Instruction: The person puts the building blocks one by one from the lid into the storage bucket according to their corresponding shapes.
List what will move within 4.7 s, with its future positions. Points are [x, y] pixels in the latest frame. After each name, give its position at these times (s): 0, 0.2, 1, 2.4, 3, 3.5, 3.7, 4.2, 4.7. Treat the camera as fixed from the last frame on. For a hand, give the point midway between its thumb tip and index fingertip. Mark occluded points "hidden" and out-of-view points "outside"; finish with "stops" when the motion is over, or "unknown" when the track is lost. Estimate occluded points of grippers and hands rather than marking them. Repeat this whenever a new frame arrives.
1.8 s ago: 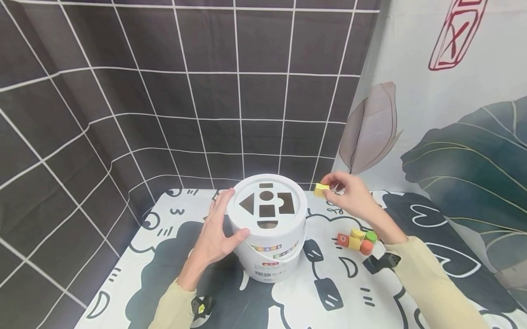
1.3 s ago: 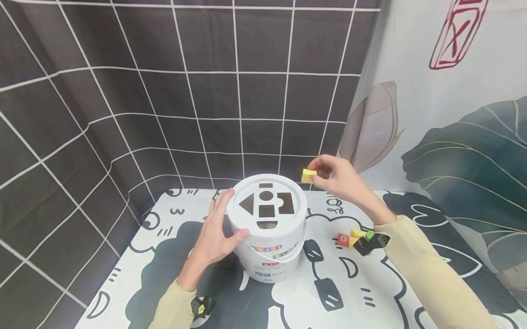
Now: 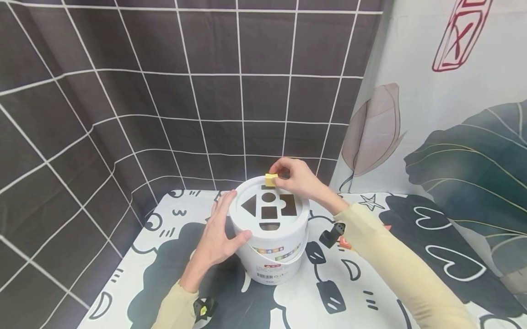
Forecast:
right hand: [277, 178] [275, 178] [292, 173] [367, 225] [379, 239] [382, 247] [381, 248] [381, 251] [379, 252]

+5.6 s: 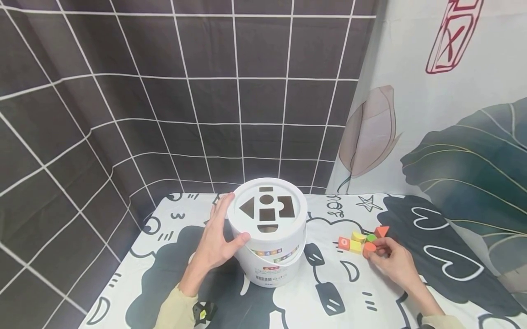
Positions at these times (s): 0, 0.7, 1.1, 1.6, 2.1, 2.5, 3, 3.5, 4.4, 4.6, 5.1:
orange cylinder block: [369, 249] [365, 239] [358, 231] [350, 219] [337, 202] [323, 188] [297, 184] [284, 185] [269, 190] [267, 192] hidden
right hand: [377, 252] [370, 239] [366, 232] [357, 220] [344, 201] [329, 188] [303, 184] [290, 185] [274, 190] [273, 191] [292, 183]

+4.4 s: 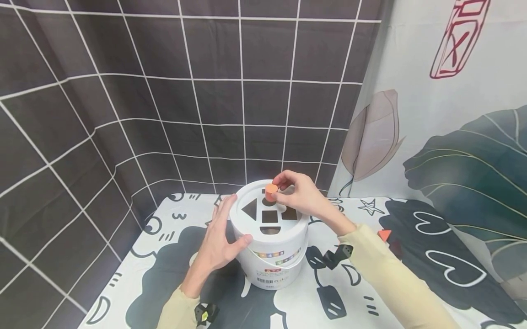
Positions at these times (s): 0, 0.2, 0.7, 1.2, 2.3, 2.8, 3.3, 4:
right hand: [277, 192] [276, 193] [295, 185] [338, 193] [363, 225] [365, 238] [367, 249] [367, 254]

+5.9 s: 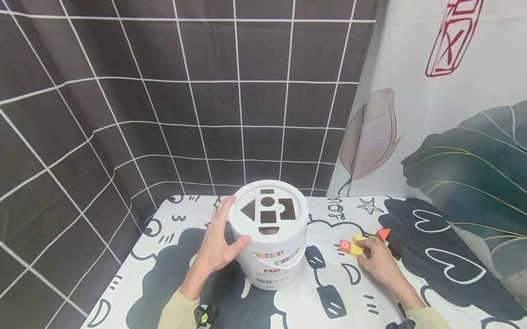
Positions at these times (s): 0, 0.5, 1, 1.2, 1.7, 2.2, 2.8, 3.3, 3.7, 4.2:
yellow cube block: [357, 249] [357, 252] [356, 255] [356, 254] [358, 243] [353, 232] [346, 222] [341, 208] [328, 202] [313, 195]
right hand: [363, 254] [363, 257] [364, 259] [364, 260] [364, 248] [360, 236] [354, 225] [347, 211] [337, 203] [321, 196]

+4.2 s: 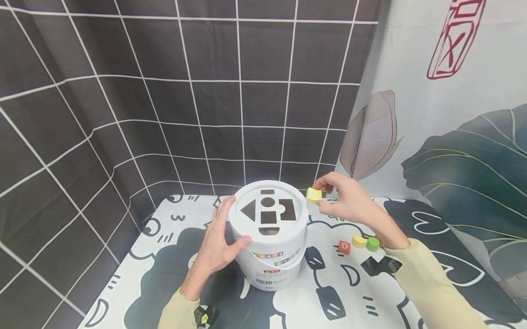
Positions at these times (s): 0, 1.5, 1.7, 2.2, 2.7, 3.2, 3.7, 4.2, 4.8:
yellow cube block: [314, 196] [270, 211] [269, 213] hidden hidden hidden hidden hidden hidden
right hand: [322, 197] [277, 214] [275, 215] [296, 201] [326, 207] [340, 219] [346, 228] [350, 234] [352, 242]

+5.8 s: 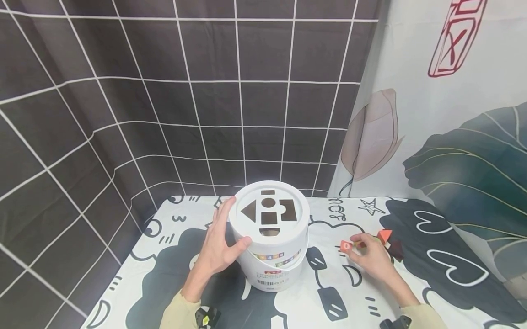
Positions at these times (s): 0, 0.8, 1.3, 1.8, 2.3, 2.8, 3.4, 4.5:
red-orange cube with white marking: [346, 247] [346, 247] [346, 248] [346, 247] [348, 246] [349, 240] [348, 229] [307, 207]
right hand: [355, 248] [352, 247] [352, 248] [351, 250] [352, 246] [354, 242] [355, 229] [311, 206]

